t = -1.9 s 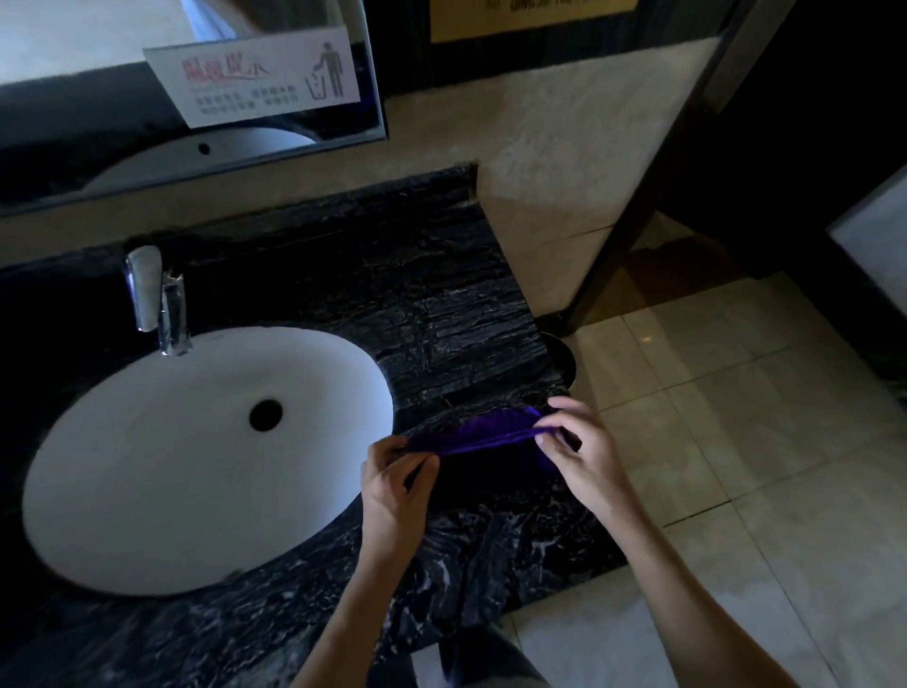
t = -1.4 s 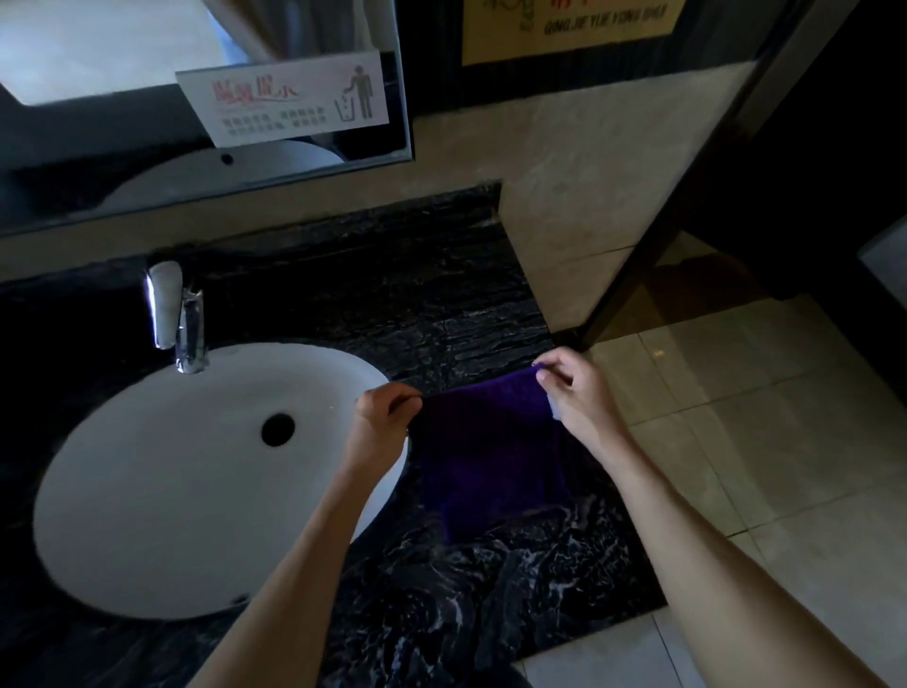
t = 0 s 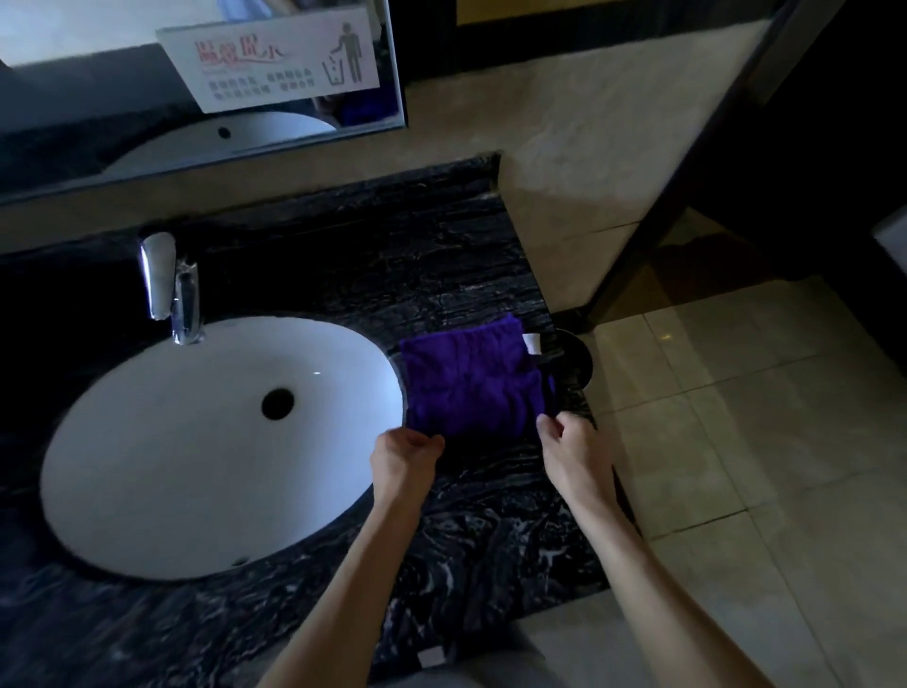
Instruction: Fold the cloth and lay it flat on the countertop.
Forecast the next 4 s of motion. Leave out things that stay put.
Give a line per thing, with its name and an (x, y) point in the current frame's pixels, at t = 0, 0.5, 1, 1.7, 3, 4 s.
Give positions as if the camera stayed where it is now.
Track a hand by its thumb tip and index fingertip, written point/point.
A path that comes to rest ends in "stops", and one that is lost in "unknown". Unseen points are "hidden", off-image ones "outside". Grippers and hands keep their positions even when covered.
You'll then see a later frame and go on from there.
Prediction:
purple cloth: (475, 383) (475, 413) (501, 479) (507, 488) (470, 349) (464, 341)
left hand: (438, 437)/(434, 454) (445, 484)/(438, 480) (447, 587)/(448, 579) (415, 369)/(407, 352) (396, 283)/(391, 262) (429, 458)/(429, 450)
right hand: (543, 415)/(556, 449) (511, 436)/(498, 428) (571, 549)/(579, 556) (513, 348)/(515, 326) (475, 247)/(475, 231) (538, 410)/(548, 413)

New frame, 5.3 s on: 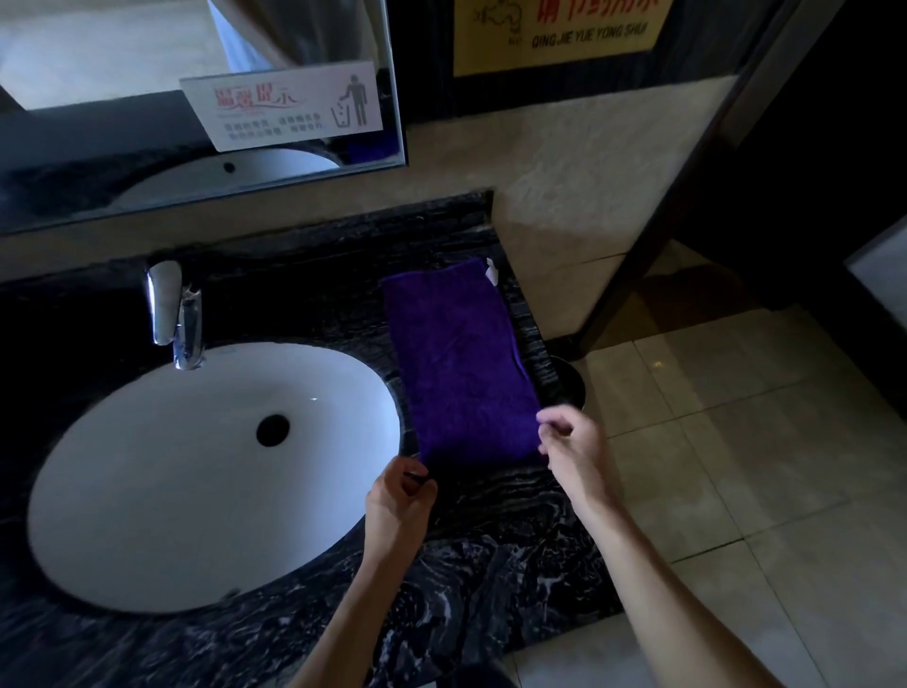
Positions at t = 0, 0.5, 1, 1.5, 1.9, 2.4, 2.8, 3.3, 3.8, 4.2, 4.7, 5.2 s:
purple cloth: (461, 369) (464, 370) (461, 369) (461, 369) (463, 368) (471, 403) (470, 405) (467, 397) (471, 397) (468, 386) (471, 389) (479, 420)
left hand: (429, 488)/(429, 479) (432, 483)/(432, 483) (428, 483)/(417, 475) (417, 477)/(420, 483) (411, 479)/(418, 483) (435, 533)/(419, 523) (471, 451)/(455, 404) (449, 382)/(432, 348) (439, 362)/(423, 330) (438, 473)/(433, 492) (456, 512)/(449, 527) (431, 521)/(417, 503)
right hand: (546, 429)/(532, 418) (548, 437)/(548, 448) (531, 437)/(543, 439) (537, 443)/(553, 444) (550, 442)/(558, 447) (580, 481)/(578, 486) (491, 433)/(498, 390) (477, 379)/(479, 346) (512, 398)/(528, 370) (553, 421)/(566, 421) (565, 453)/(571, 447) (580, 470)/(596, 486)

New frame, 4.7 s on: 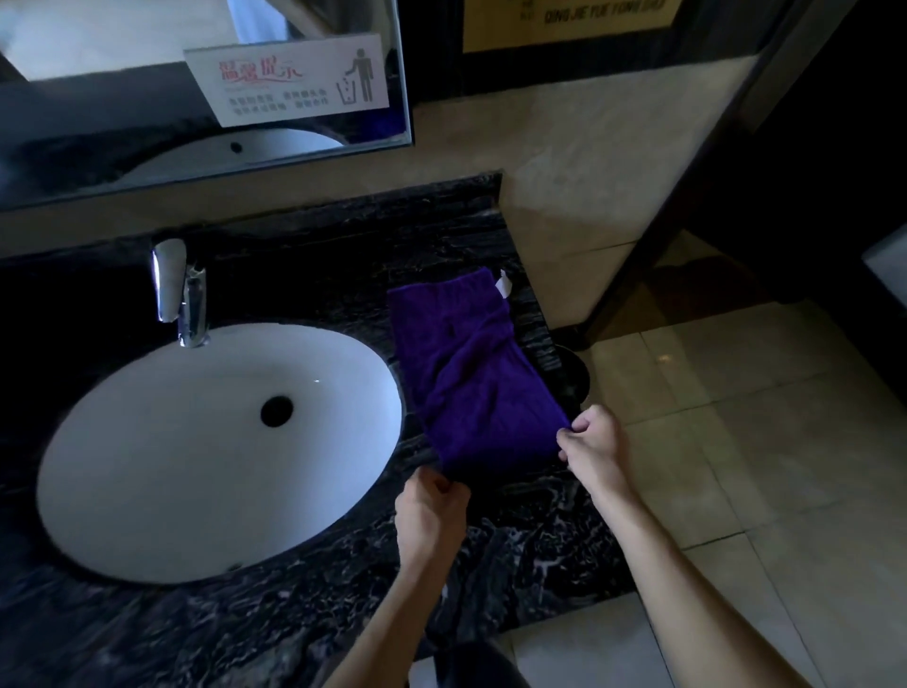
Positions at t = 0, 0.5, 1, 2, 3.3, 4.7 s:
purple cloth: (473, 374) (481, 405) (481, 394) (481, 394) (481, 367) (485, 415)
left hand: (455, 495)/(448, 509) (430, 503)/(417, 485) (484, 472)/(465, 424) (433, 311)/(422, 285) (393, 287)/(392, 283) (468, 386)/(456, 350)
right hand: (565, 440)/(572, 434) (581, 457)/(596, 473) (521, 447)/(534, 407) (476, 300)/(478, 277) (513, 258)/(507, 259) (484, 378)/(488, 343)

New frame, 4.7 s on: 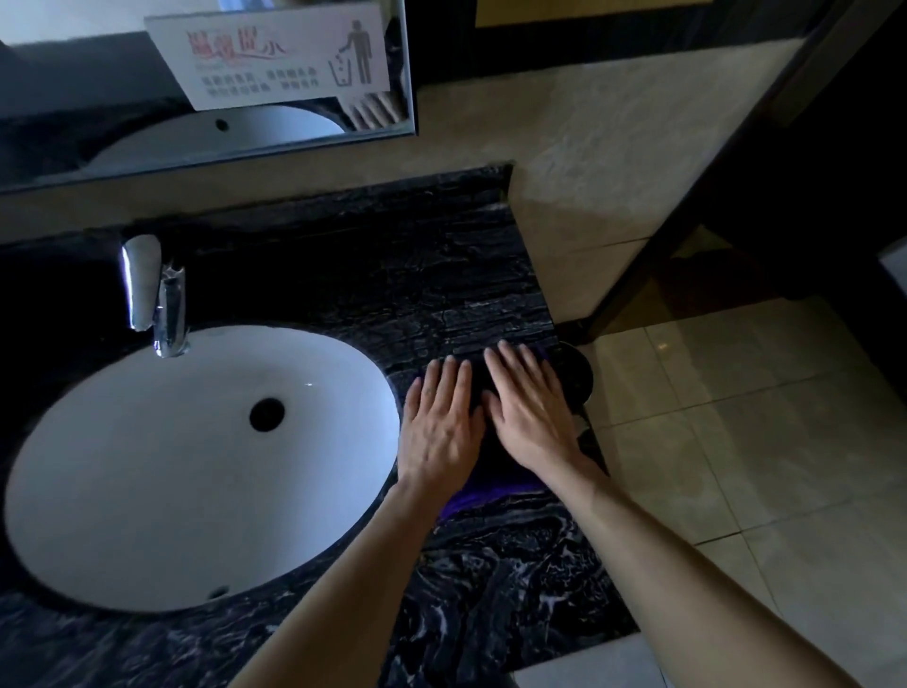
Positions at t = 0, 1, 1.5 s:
purple cloth: (489, 433) (470, 371) (425, 269)
left hand: (472, 403)/(459, 362) (447, 370)/(433, 330) (410, 266)/(397, 236)
right hand: (489, 394)/(494, 354) (474, 360)/(475, 325) (429, 266)/(433, 236)

